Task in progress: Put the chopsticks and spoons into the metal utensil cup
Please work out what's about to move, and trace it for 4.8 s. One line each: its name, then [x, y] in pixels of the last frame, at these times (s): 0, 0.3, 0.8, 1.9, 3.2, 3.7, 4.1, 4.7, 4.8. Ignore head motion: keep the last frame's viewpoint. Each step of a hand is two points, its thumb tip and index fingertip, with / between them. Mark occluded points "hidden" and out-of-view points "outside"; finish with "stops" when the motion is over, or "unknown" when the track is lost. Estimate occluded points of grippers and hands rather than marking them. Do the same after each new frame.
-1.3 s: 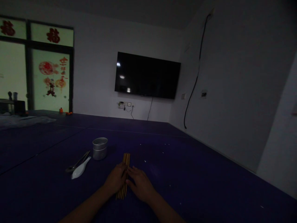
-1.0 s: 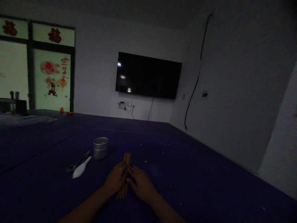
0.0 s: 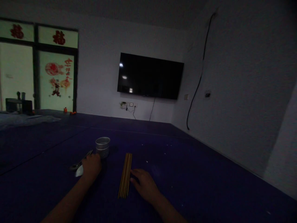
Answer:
white ceramic soup spoon: [80, 170] [80, 170] [76, 173] [119, 155] [141, 160] [138, 168] [137, 170] [136, 174] [136, 174]
left hand: [97, 160]/[98, 161] [93, 160]/[95, 161] [90, 159]/[92, 161] [118, 159]/[125, 151] [132, 175]/[136, 163] [128, 180]/[136, 174] stops
right hand: [131, 180]/[128, 172] [131, 180]/[128, 172] [132, 180]/[128, 172] [131, 178]/[128, 167] [141, 167]/[139, 171] [139, 169]/[138, 176] [138, 170]/[137, 178] stops

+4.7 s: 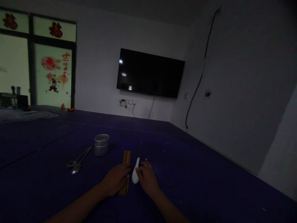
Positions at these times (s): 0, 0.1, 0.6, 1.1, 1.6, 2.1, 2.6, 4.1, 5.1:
right hand: [137, 168]/[135, 173] [137, 168]/[136, 173] [137, 168]/[136, 173] [137, 168]/[137, 173] [133, 175]/[132, 168] [133, 175]/[132, 166] stops

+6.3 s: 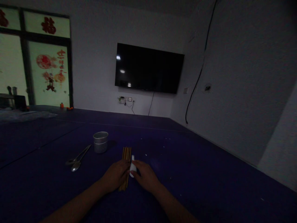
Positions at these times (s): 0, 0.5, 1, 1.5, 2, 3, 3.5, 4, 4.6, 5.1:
long metal spoon: [81, 159] [81, 159] [81, 159] [81, 159] [81, 159] [81, 159] [81, 159] [81, 159] [86, 150] [83, 140]
left hand: [128, 172]/[134, 168] [129, 172]/[133, 168] [129, 171]/[132, 168] [129, 172]/[133, 168] [129, 171]/[133, 168] [128, 171]/[132, 169] [128, 171]/[132, 168] [116, 158]/[116, 160] [81, 154]/[80, 157] [80, 144]/[77, 147]
right hand: [132, 172]/[130, 163] [132, 172]/[130, 163] [132, 172]/[130, 163] [131, 172]/[130, 163] [131, 172]/[129, 163] [131, 172]/[129, 163] [131, 172]/[129, 163] [132, 168]/[129, 162] [133, 166]/[131, 161] [134, 164]/[132, 159]

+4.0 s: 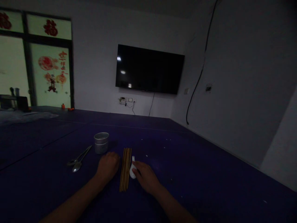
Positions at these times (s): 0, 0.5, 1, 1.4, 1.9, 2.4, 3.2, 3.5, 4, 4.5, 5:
long metal spoon: [82, 159] [87, 150] [84, 140] [121, 147] [147, 154] [146, 162] [141, 169] [142, 170] [141, 174] [139, 171] [139, 173]
left hand: [117, 159]/[117, 161] [82, 155]/[81, 157] [81, 145]/[78, 147] [117, 152]/[117, 154] [134, 173]/[141, 161] [131, 167]/[133, 165] stops
right hand: [133, 169]/[130, 163] [134, 166]/[131, 162] [135, 165]/[133, 160] [136, 163]/[132, 158] [146, 156]/[140, 163] [147, 156]/[144, 164] [144, 163]/[142, 166] [145, 161]/[143, 163] [142, 166]/[136, 165] [141, 162]/[137, 161] [139, 164]/[135, 165]

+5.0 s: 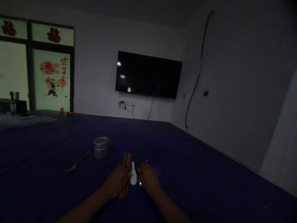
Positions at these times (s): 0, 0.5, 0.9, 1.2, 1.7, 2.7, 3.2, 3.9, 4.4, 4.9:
long metal spoon: [77, 162] [77, 162] [85, 156] [83, 155] [126, 161] [149, 170] [146, 172] [146, 161] stops
left hand: [131, 173]/[134, 170] [114, 161]/[112, 165] [81, 160]/[81, 163] [79, 159]/[79, 162] [118, 164]/[123, 160] [131, 168]/[130, 172] [132, 169]/[131, 175] stops
right hand: [139, 169]/[135, 171] [141, 165]/[138, 166] [141, 164]/[138, 167] [141, 164]/[138, 167] [137, 169]/[134, 162] [149, 164]/[146, 164] [147, 168]/[144, 164] [144, 163]/[141, 165] stops

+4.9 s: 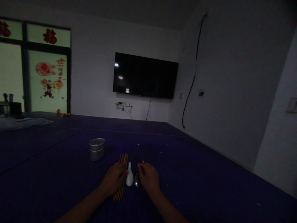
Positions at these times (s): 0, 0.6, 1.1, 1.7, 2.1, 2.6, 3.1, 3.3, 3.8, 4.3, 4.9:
metal utensil cup: [97, 149] [97, 149] [97, 149] [97, 148] [113, 147] [146, 157] [156, 158] stops
left hand: [128, 171]/[128, 175] [122, 163]/[125, 160] [112, 158]/[115, 149] [101, 152]/[102, 144] [111, 156]/[115, 154] [128, 171]/[134, 161] [120, 167]/[123, 163] [119, 169]/[122, 163] [119, 170]/[122, 165] stops
right hand: [140, 165]/[136, 167] [137, 166]/[134, 169] [137, 167]/[133, 169] [137, 166]/[134, 169] [135, 169]/[137, 156] [142, 162]/[156, 148] [150, 158]/[166, 148] [149, 159]/[166, 149] [146, 160]/[152, 149] [132, 175]/[130, 176] [132, 175]/[129, 176]

